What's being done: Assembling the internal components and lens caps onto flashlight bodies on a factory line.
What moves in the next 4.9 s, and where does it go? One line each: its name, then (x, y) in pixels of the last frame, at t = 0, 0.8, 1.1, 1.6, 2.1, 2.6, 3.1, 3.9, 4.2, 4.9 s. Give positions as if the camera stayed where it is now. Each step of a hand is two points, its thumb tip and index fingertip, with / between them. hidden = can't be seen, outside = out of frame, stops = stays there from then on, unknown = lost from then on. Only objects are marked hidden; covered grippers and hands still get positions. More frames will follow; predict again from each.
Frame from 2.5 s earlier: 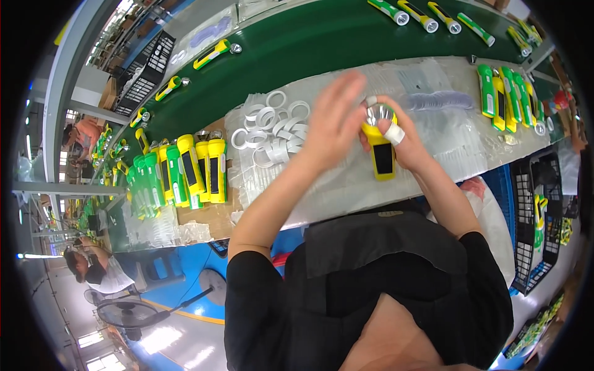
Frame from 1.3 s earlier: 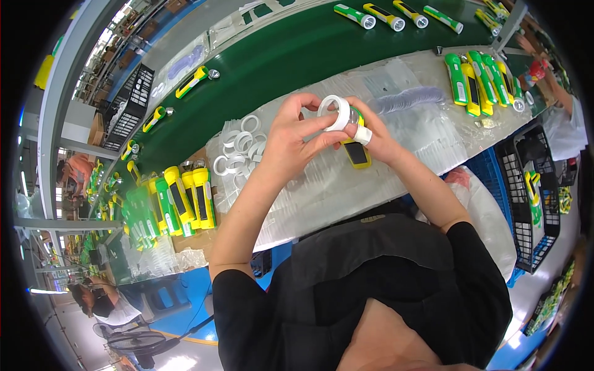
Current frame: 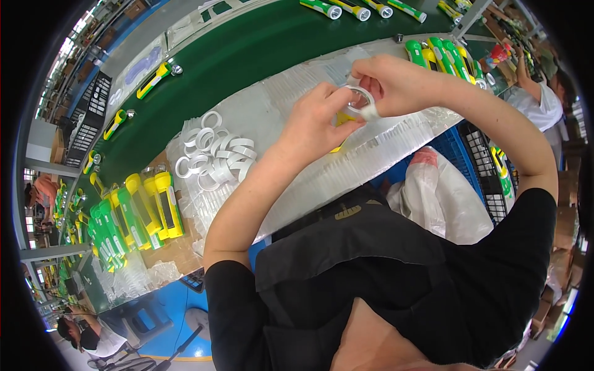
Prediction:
green and yellow flashlight: (343, 125) (338, 132) (339, 109) (267, 37) (309, 8) stops
green and yellow flashlight: (154, 81) (154, 81) (154, 81) (154, 81) (177, 56) (307, 85) (357, 159) (384, 140) (372, 141) (308, 150)
white plastic ring: (356, 100) (346, 90) (363, 84) (296, 24) (323, 12) stops
left hand: (357, 122)/(356, 99) (351, 111)/(347, 91) (355, 135)/(341, 88) (241, 56)/(227, 34) (177, 73)/(172, 61) (286, 96)/(278, 77) (331, 114)/(343, 117) (339, 100)/(331, 82) (341, 118)/(345, 96) (293, 131)/(300, 114)
right hand: (365, 108)/(360, 90) (344, 109)/(348, 83) (356, 99)/(358, 72) (289, 20)/(293, 18) (282, 33)/(282, 28) (296, 86)/(292, 76) (327, 149)/(319, 138) (371, 113)/(354, 107) (356, 117)/(338, 110) (297, 128)/(282, 122)

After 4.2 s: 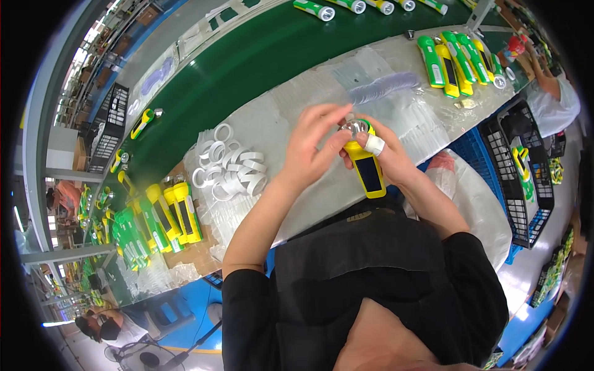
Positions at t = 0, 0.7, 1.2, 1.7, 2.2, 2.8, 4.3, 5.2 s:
green and yellow flashlight: (366, 163) (307, 174) (303, 138) (295, 139) (305, 137) (316, 145) (320, 140) (330, 140)
white plastic ring: hidden (213, 136) (229, 130) (306, 60) (279, 62) (313, 86) (316, 105) (328, 97)
left hand: (343, 132)/(347, 107) (294, 148)/(300, 131) (237, 131)/(227, 115) (310, 73)/(298, 66) (291, 82)/(282, 76) (320, 103)/(313, 93) (326, 137)/(316, 110) (343, 118)/(331, 99)
right hand: (358, 130)/(341, 121) (297, 144)/(286, 136) (297, 121)/(288, 106) (293, 145)/(285, 118) (293, 136)/(288, 111) (295, 136)/(288, 115) (334, 118)/(329, 93) (334, 102)/(348, 77)

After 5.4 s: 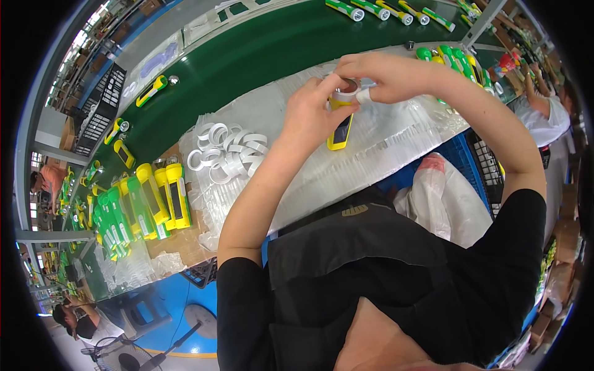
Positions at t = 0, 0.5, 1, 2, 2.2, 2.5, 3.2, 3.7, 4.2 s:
green and yellow flashlight: (341, 125) (340, 125) (327, 120) (308, 24) (316, 17) stops
green and yellow flashlight: (151, 91) (151, 91) (151, 91) (156, 98) (162, 93) (233, 62) (339, 143) (361, 168) (381, 153)
white plastic ring: (345, 91) (344, 85) (319, 96) (314, 34) (320, 25) stops
left hand: (354, 110)/(346, 89) (355, 110)/(346, 89) (339, 107)/(323, 94) (165, 85)/(166, 69) (171, 83)/(169, 70) (233, 53)/(217, 41) (328, 115)/(334, 125) (365, 137)/(373, 123) (351, 102)/(346, 84)
right hand: (353, 103)/(346, 77) (344, 95)/(361, 74) (316, 141)/(323, 115) (318, 21)/(304, 19) (311, 27)/(300, 21) (271, 65)/(267, 47) (329, 160)/(334, 121) (343, 141)/(333, 133) (382, 117)/(363, 115)

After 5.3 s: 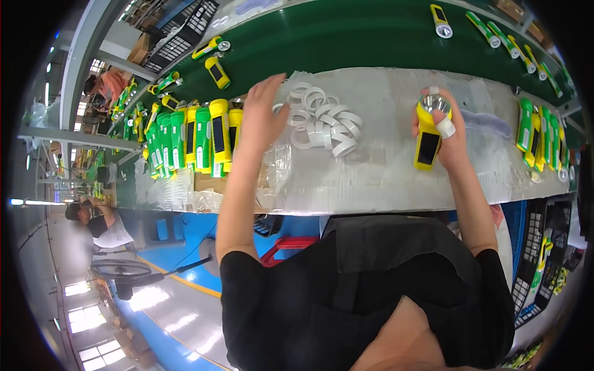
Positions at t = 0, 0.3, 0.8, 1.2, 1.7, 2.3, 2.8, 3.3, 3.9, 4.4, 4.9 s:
green and yellow flashlight: (429, 137) (418, 126) (426, 135) (434, 139) (440, 139) (437, 140) (438, 142) (458, 122) (379, 35) (422, 11) (461, 23)
green and yellow flashlight: (217, 72) (217, 72) (217, 72) (217, 72) (217, 72) (217, 72) (217, 72) (217, 72) (217, 72) (265, 36) (455, 142)
white plastic ring: (281, 112) (271, 94) (417, 99) (433, 109) (455, 112) (456, 107) (459, 115) (476, 118) (410, 25) (439, 24) (472, 35)
left hand: (287, 104)/(284, 75) (273, 108)/(268, 101) (413, 130)/(417, 106) (424, 136)/(429, 108) (450, 133)/(451, 109) (454, 131)/(457, 109) (449, 130)/(455, 109) (452, 151)/(456, 77) (347, 45)/(329, 19) (275, 44)/(255, 34) (418, 95)/(412, 76)
right hand: (430, 111)/(414, 95) (413, 105)/(409, 87) (408, 120)/(406, 92) (433, 129)/(441, 90) (466, 127)/(458, 103) (451, 113)/(467, 99) (451, 122)/(465, 101) (464, 136)/(476, 103) (406, 18)/(407, 19) (415, 27)/(415, 20) (450, 122)/(431, 104)

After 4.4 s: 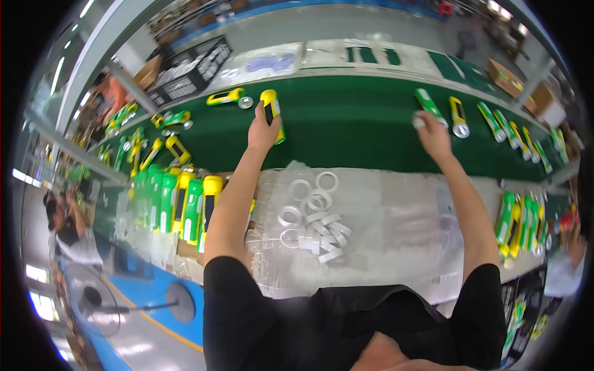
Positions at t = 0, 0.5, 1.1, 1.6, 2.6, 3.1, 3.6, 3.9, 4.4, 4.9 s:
green and yellow flashlight: (429, 107) (476, 156) stops
green and yellow flashlight: (273, 115) (432, 277) (424, 307) (451, 295) (415, 278) (422, 246) (425, 258) (429, 261) (432, 261) (426, 261)
white plastic ring: (442, 122) (481, 168) stops
white plastic ring: (326, 181) (326, 181) (326, 181) (326, 181) (326, 181) (375, 173) (423, 223) (441, 230) (447, 233) (448, 232)
left hand: (279, 120)/(262, 104) (410, 214)/(407, 188) (430, 265)/(436, 264) (439, 224)/(442, 204) (401, 234)/(417, 216) (371, 190)/(373, 168) (416, 242)/(422, 222) (425, 253)/(439, 230) (440, 250)/(445, 231) (440, 244)/(447, 227)
right hand: (418, 123)/(419, 115) (434, 247)/(420, 222) (419, 266)/(409, 248) (462, 263)/(450, 245) (414, 246)/(405, 225) (415, 223)/(412, 201) (425, 228)/(430, 193) (437, 240)/(448, 217) (458, 238)/(449, 219) (445, 242)/(454, 216)

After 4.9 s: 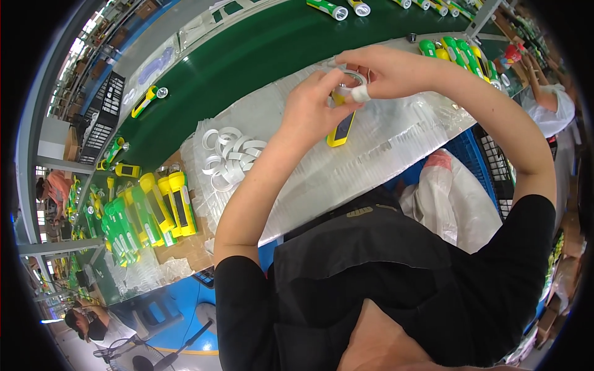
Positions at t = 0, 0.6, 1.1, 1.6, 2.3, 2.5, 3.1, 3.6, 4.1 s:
green and yellow flashlight: (342, 122) (343, 128) (340, 122) (335, 129) (294, 11) (301, 12) stops
green and yellow flashlight: (145, 101) (145, 101) (145, 101) (145, 101) (144, 101) (153, 88) (315, 99) (364, 135) (401, 141)
white plastic ring: (350, 85) (350, 84) (348, 82) (372, 94) (314, 11) (316, 17) stops
left hand: (357, 106)/(350, 84) (356, 104)/(352, 86) (354, 101)/(348, 82) (353, 140)/(347, 106) (161, 96)/(160, 77) (162, 89)/(159, 70) (304, 105)/(267, 62) (328, 105)/(334, 104) (369, 113)/(382, 101)
right hand: (352, 95)/(354, 72) (350, 99)/(359, 74) (348, 90)/(352, 69) (345, 78)/(332, 63) (310, 11)/(321, 7) (312, 25)/(320, 9) (305, 118)/(302, 89) (335, 148)/(340, 121) (364, 120)/(353, 106)

